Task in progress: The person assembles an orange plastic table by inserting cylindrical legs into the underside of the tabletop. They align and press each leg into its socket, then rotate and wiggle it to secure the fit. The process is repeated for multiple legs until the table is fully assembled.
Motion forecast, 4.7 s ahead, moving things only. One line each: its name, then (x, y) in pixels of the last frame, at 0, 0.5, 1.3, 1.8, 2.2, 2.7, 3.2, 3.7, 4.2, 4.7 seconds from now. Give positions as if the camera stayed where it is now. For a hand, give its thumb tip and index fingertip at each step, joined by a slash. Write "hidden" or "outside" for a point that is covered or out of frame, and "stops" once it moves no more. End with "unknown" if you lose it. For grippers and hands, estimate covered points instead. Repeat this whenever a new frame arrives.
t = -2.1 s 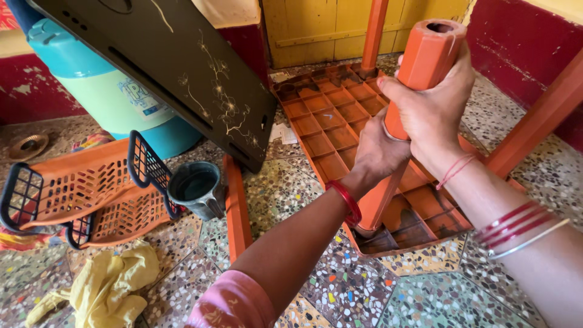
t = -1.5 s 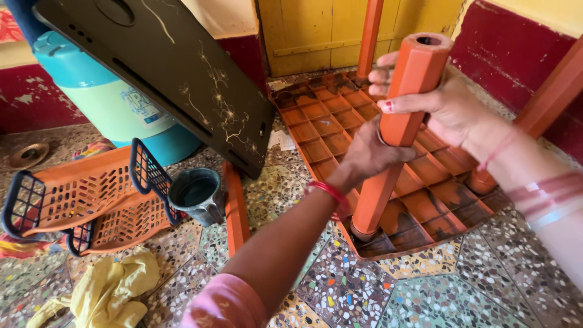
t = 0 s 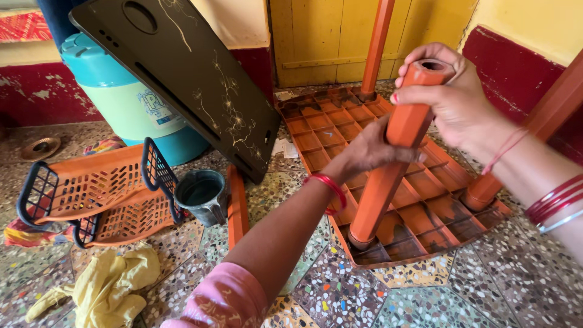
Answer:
left hand: (422, 160)/(414, 124) (436, 135)/(426, 112) (440, 124)/(427, 104) (449, 118)/(439, 94) (448, 117)/(439, 93) (441, 125)/(442, 102) (443, 117)/(424, 86) (431, 130)/(432, 110) (442, 111)/(421, 83) (437, 126)/(439, 107)
right hand: (400, 99)/(411, 69) (397, 81)/(422, 43) (401, 84)/(406, 53) (406, 82)/(419, 62) (401, 75)/(419, 40) (408, 82)/(418, 65) (398, 74)/(414, 50) (406, 95)/(417, 71) (394, 74)/(409, 52) (413, 86)/(425, 67)

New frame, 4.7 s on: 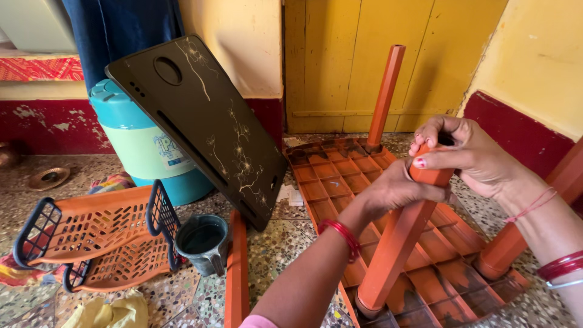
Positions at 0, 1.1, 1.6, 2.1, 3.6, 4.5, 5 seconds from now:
left hand: (447, 200)/(447, 179) (429, 226)/(418, 199) (426, 241)/(413, 201) (414, 258)/(409, 222) (410, 270)/(411, 239) (410, 278)/(411, 245) (403, 277)/(399, 252)
right hand: (422, 160)/(434, 145) (406, 159)/(427, 127) (396, 185)/(413, 169) (397, 200)/(403, 167) (382, 231)/(389, 215) (379, 236)/(389, 222) (378, 235)/(393, 221)

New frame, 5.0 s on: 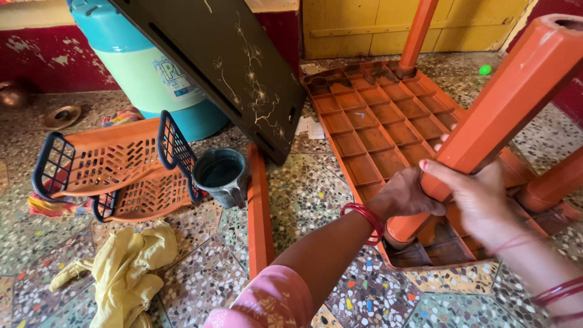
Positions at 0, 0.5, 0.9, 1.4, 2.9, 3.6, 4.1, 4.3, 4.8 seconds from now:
orange plastic table leg: (457, 157) (453, 163) (460, 158) (464, 156) (474, 156) (466, 161) (475, 150) (475, 149) (463, 156)
left hand: (443, 213)/(439, 187) (443, 219)/(437, 181) (440, 217)/(436, 182) (461, 210)/(449, 159) (538, 123)/(492, 75) (569, 110)/(541, 48) (564, 93)/(501, 42) (566, 104)/(519, 64) (544, 114)/(538, 89)
right hand: (423, 166)/(442, 150) (431, 182)/(432, 155) (436, 184)/(434, 162) (454, 159)/(458, 130) (493, 31)/outside (511, 69)/(504, 38) (505, 40)/(525, 8) (509, 46)/(522, 28) (513, 53)/(511, 28)

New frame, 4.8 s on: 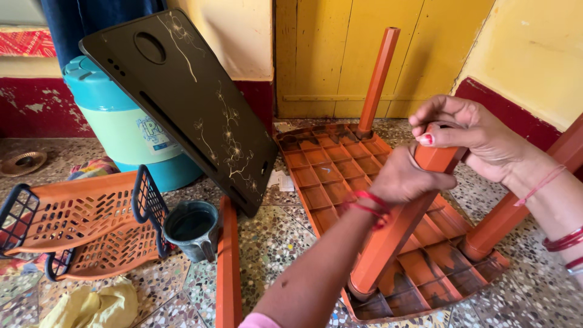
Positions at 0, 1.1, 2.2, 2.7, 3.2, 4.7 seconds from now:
left hand: (453, 184)/(449, 163) (463, 179)/(459, 156) (464, 181)/(457, 165) (456, 188)/(433, 156) (451, 188)/(441, 162) (403, 239)/(398, 216)
right hand: (425, 140)/(422, 122) (430, 147)/(419, 125) (425, 147)/(424, 138) (423, 136)/(432, 122) (421, 143)/(424, 129) (415, 147)/(425, 121)

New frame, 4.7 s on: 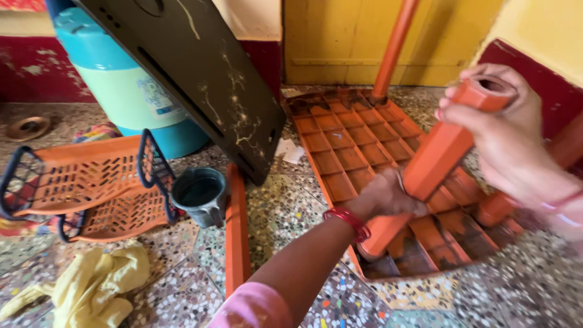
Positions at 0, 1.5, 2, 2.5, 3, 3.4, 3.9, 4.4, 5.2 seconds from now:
orange plastic table leg: (421, 180) (386, 165) (388, 166) (393, 168) (386, 162) (391, 159) (397, 163) (398, 161) (399, 172)
orange plastic tabletop: (383, 176) (384, 167) (381, 169) (379, 170) (374, 165) stops
left hand: (424, 206)/(418, 182) (371, 221)/(361, 198) (360, 243)/(344, 214) (364, 238)/(347, 219) (364, 231)/(343, 218) (361, 238)/(345, 218) (348, 242)/(342, 217) (344, 232)/(342, 212) (357, 240)/(347, 211)
right hand: (449, 103)/(464, 72) (396, 132)/(403, 118) (379, 151)/(394, 138) (385, 152)/(387, 130) (382, 155)/(380, 140) (363, 180)/(371, 175) (367, 188)/(367, 174) (371, 186)/(371, 173) (357, 201)/(377, 195)

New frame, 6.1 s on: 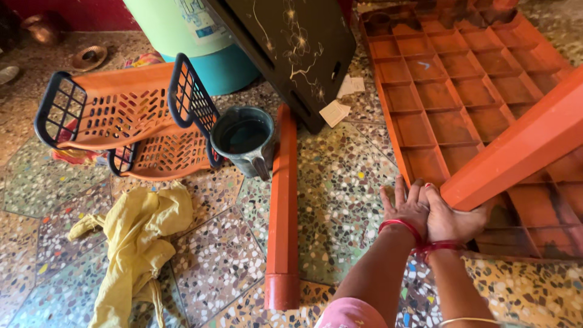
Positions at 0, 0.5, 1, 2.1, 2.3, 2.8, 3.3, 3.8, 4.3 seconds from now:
orange plastic table leg: (515, 149) (505, 160) (516, 153) (524, 148) (533, 140) (537, 138) (529, 148) stops
left hand: (425, 224)/(427, 180) (426, 222)/(426, 183) (453, 232)/(439, 174) (472, 217)/(479, 189) (480, 214)/(463, 174) (488, 196)/(459, 178) (474, 220)/(455, 170) (483, 208)/(451, 183) (483, 213)/(473, 168)
right hand: (428, 183)/(456, 182) (434, 208)/(443, 185) (442, 232)/(458, 196) (436, 228)/(457, 207) (440, 229)/(457, 200) (446, 223)/(465, 197) (441, 230)/(460, 196) (457, 221)/(468, 201) (435, 225)/(459, 200)

